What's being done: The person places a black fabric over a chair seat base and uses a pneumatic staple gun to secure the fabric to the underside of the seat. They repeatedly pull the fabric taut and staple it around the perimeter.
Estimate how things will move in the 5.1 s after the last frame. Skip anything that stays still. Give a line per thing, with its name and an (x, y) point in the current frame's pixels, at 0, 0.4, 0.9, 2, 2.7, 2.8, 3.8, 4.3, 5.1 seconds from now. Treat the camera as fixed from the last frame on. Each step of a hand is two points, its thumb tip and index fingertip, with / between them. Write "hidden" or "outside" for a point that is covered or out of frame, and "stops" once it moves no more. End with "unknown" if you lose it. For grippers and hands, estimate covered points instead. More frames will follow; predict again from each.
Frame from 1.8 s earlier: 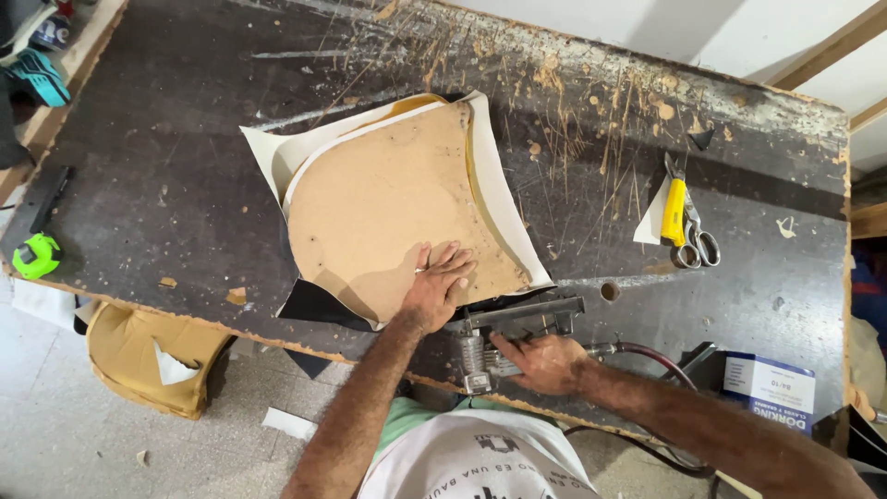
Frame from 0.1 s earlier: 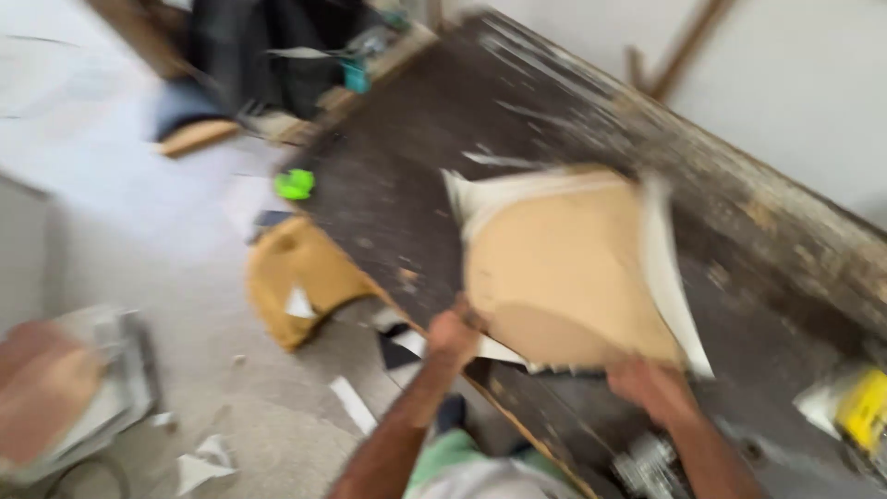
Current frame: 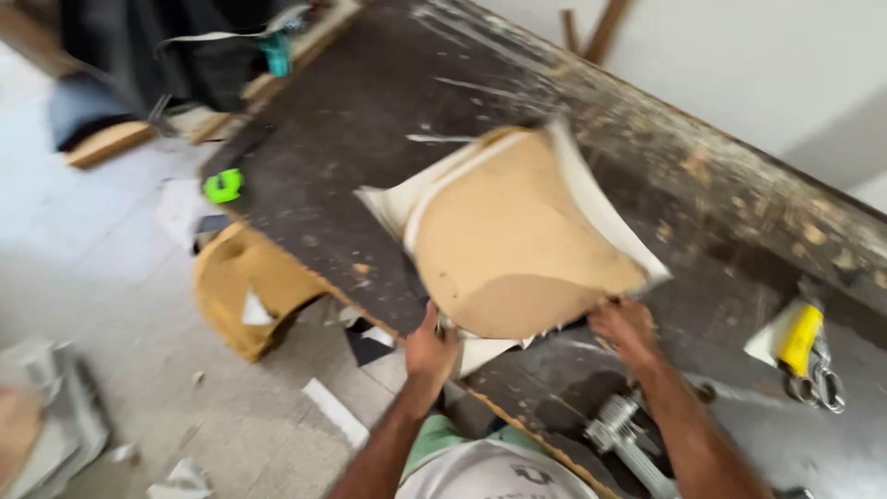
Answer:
wooden chair seat with foam and black fabric cover: (513, 236) (511, 231) (513, 231) (506, 236) (513, 221) (514, 220) (536, 231) (536, 236) (542, 241)
silver pneumatic staple gun: (631, 441) (631, 441) (631, 441) (631, 441) (608, 433) (608, 431) (494, 398) (482, 403) (474, 398)
left hand: (453, 325)/(435, 298) (510, 367)/(472, 326) (534, 311)/(539, 266) (517, 338)/(536, 317) (490, 328)/(544, 307) (491, 327)/(543, 308) (502, 307)/(533, 304) (508, 310)/(527, 304) (509, 330)/(501, 325)
right hand: (595, 297)/(609, 302) (536, 338)/(540, 344) (507, 347)/(515, 362) (520, 334)/(515, 344) (588, 455)/(620, 430) (582, 445)/(599, 434) (507, 392)/(492, 388) (492, 397)/(481, 386) (483, 393)/(473, 383)

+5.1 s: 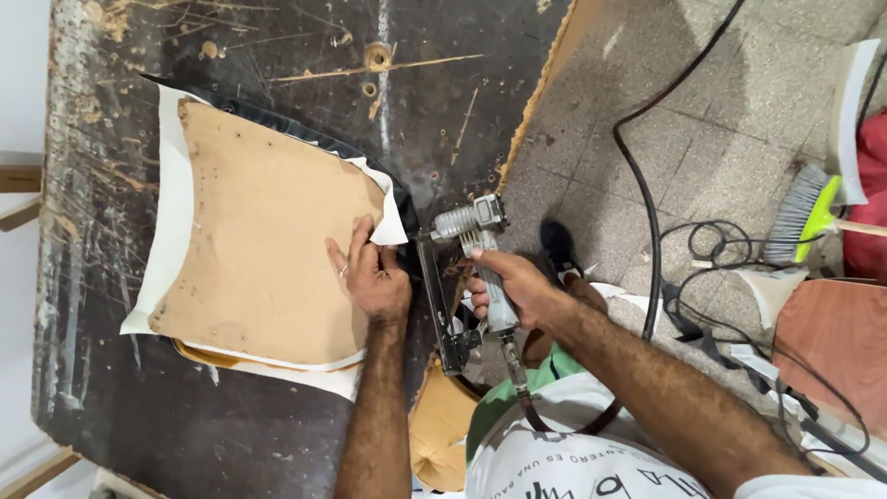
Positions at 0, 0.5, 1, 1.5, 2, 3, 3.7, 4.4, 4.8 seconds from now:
silver pneumatic staple gun: (474, 274) (471, 276) (463, 281) (457, 292) (476, 308) (476, 312) (465, 303) (456, 308) (451, 317)
left hand: (393, 238)/(390, 248) (397, 235)/(390, 248) (396, 236)/(391, 248) (395, 235)/(393, 250) (410, 267)/(392, 268) (418, 269)/(403, 272) (400, 260)/(394, 271) (391, 254)/(388, 264) (391, 255)/(389, 263)
right hand: (472, 255)/(465, 266) (470, 250)/(464, 266) (467, 255)/(455, 270) (461, 267)/(453, 281) (481, 279)/(473, 297) (483, 283)/(477, 300) (469, 277)/(460, 294) (464, 285)/(454, 300) (461, 291)/(449, 306)

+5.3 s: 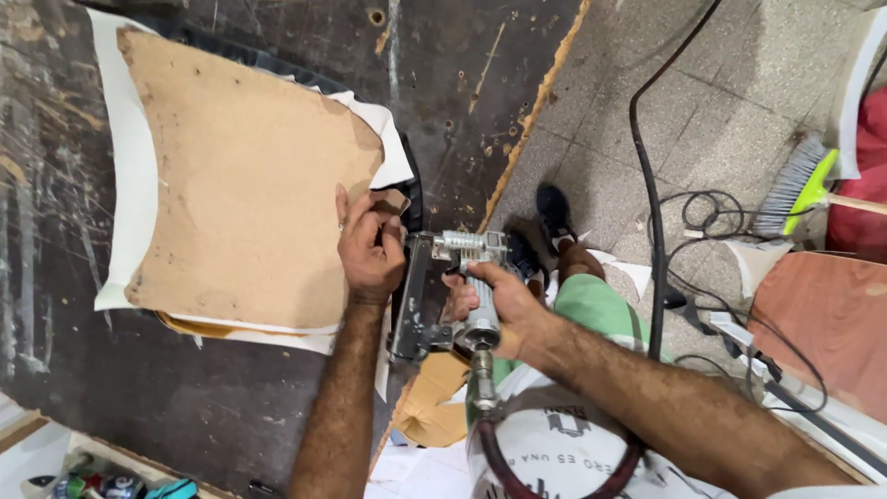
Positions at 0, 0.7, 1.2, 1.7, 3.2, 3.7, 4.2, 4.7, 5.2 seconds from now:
wooden chair seat with foam and black fabric cover: (243, 184) (247, 204) (234, 173) (232, 167) (223, 165) (219, 164) (244, 208) (286, 237) (288, 224)
silver pneumatic staple gun: (457, 288) (518, 199) (482, 157) (472, 161) (449, 131) (471, 89) outside stops
left hand: (395, 214)/(394, 225) (407, 157)/(362, 160) (358, 148)/(369, 162) (354, 148)/(370, 162) (360, 146)/(371, 171) (353, 139)/(366, 159) (322, 223)/(309, 229) (393, 279)/(359, 313) (429, 260)/(399, 263)
right hand: (469, 268)/(455, 281) (519, 166)/(511, 193) (475, 125)/(472, 149) (464, 132)/(464, 152) (445, 104)/(437, 130) (460, 60)/(457, 88) outside (352, 128)/(375, 116) (427, 123)/(436, 105)

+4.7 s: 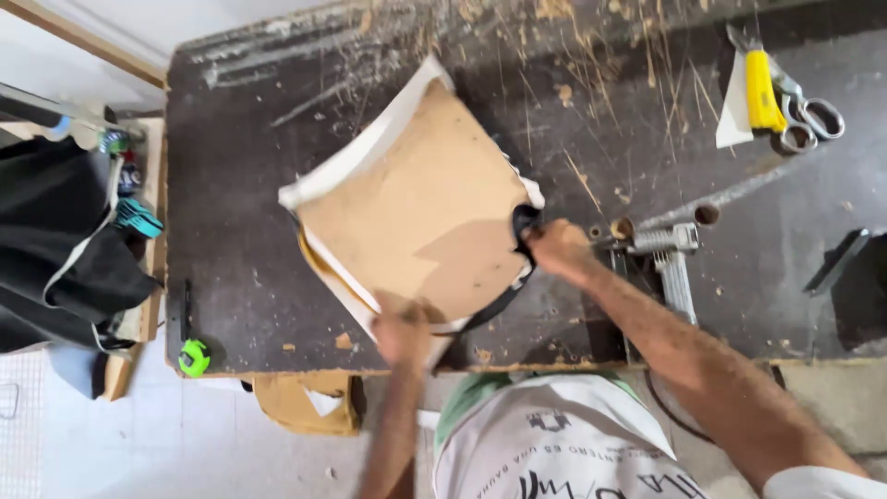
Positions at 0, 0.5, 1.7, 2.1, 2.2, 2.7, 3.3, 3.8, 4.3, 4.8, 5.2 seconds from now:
wooden chair seat with foam and black fabric cover: (416, 215) (429, 215) (420, 205) (423, 197) (426, 197) (428, 194) (429, 191) (429, 191) (431, 199) (423, 184) (430, 184)
silver pneumatic staple gun: (663, 281) (663, 281) (663, 281) (663, 281) (663, 281) (663, 281) (663, 281) (663, 281) (663, 281) (663, 281) (631, 318)
left hand: (422, 304)/(381, 290) (456, 328)/(441, 307) (490, 252)/(463, 217) (487, 240)/(461, 205) (490, 243)/(464, 208) (492, 277)/(477, 225) (483, 269)/(477, 231) (466, 267)/(471, 239) (483, 319)/(471, 265) (479, 301)/(471, 263) (479, 303)/(469, 264)
right hand: (519, 230)/(532, 237) (550, 284)/(562, 278) (478, 284)/(488, 282) (511, 236)/(481, 252) (510, 244)/(485, 260) (496, 277)/(495, 280) (489, 316)/(495, 340) (478, 317)/(494, 320) (489, 292)/(495, 311) (653, 283)/(674, 257) (619, 328)/(629, 336)

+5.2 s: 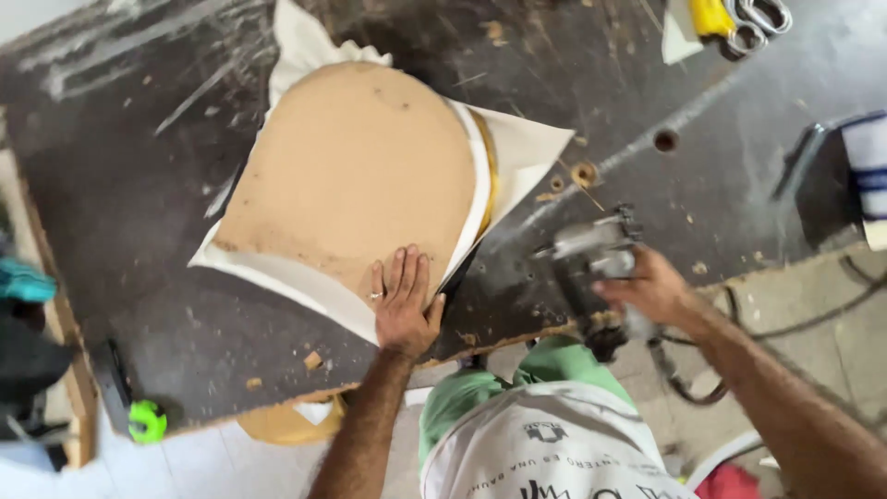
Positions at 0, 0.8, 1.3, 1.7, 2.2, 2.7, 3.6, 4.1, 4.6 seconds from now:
wooden chair seat with foam and black fabric cover: (360, 180) (359, 194) (364, 190) (364, 187) (369, 189) (359, 194) (363, 194) (361, 201) (363, 193)
silver pneumatic staple gun: (606, 277) (477, 338) (478, 332) (506, 311) (610, 240) (610, 240) (610, 240) (547, 336) (464, 369)
left hand: (447, 296)/(426, 259) (415, 284)/(423, 258) (415, 283)/(424, 258) (446, 292)/(424, 257) (444, 297)/(424, 260) (403, 326)/(418, 278) (425, 333)/(421, 279) (423, 334)/(420, 278) (416, 330)/(420, 276)
right hand: (595, 289)/(607, 294) (485, 321)/(484, 323) (487, 319)/(480, 320) (523, 299)/(515, 300) (515, 302)/(515, 296) (436, 318)/(447, 328) (590, 258)/(611, 254) (540, 342)/(544, 345) (468, 356)/(469, 357)

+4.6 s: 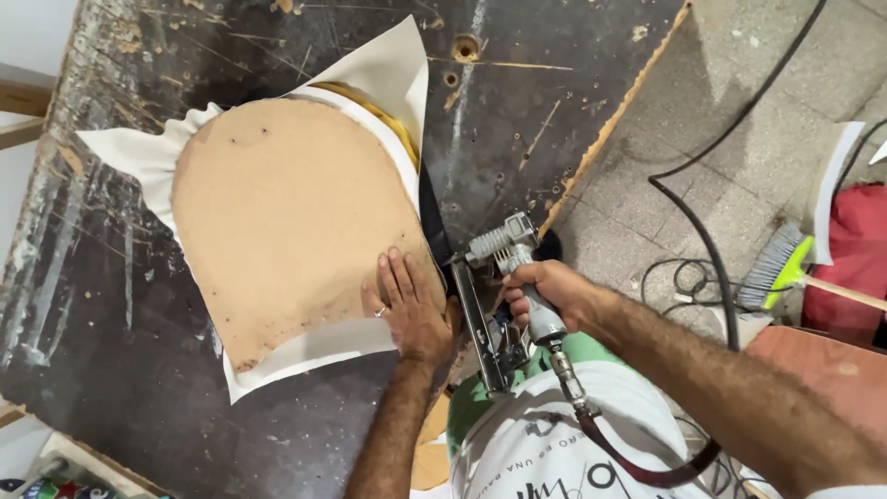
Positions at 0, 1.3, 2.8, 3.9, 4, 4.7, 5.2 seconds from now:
silver pneumatic staple gun: (513, 298) (513, 331) (543, 84) (555, 50) (555, 50) (555, 50) (559, 77)
left hand: (449, 301)/(408, 255) (450, 309)/(407, 256) (443, 330)/(406, 261) (414, 206)/(366, 193) (416, 208)/(364, 191) (433, 222)/(389, 192) (425, 209)/(380, 195)
right hand: (506, 285)/(508, 284) (505, 320)/(507, 319) (528, 98)/(551, 81) (454, 224)/(480, 232) (448, 224)/(473, 231) (435, 209)/(457, 217) (570, 80)/(583, 43)

